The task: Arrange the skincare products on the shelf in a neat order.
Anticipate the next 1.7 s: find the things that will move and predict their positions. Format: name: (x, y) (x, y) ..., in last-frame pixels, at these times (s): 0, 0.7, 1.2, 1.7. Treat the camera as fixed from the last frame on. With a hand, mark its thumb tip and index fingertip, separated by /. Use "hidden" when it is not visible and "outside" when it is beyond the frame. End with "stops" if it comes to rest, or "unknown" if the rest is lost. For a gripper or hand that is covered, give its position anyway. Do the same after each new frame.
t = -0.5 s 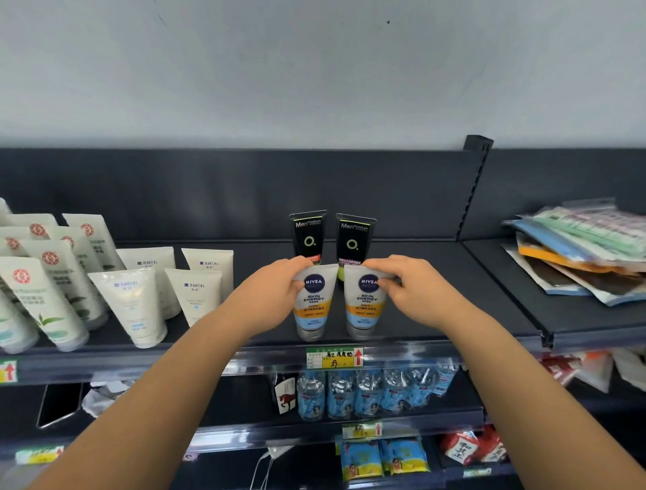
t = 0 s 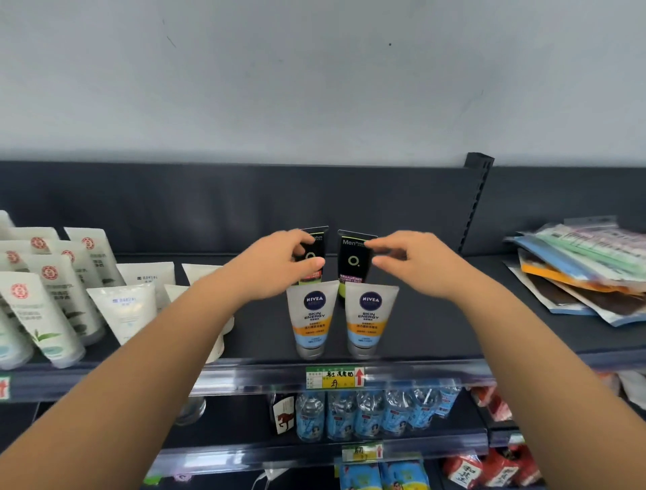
black men's face wash tube with red band: (313, 254) (313, 262) (314, 275) (311, 278)
black men's face wash tube with pink and green band: (353, 261) (362, 267) (369, 277) (369, 279)
left hand: (322, 257)/(316, 236) (297, 237)/(312, 243) (298, 246)/(317, 245) (297, 248)/(317, 252)
right hand: (374, 256)/(362, 241) (379, 243)/(358, 244) (386, 256)/(365, 252) (388, 259)/(366, 255)

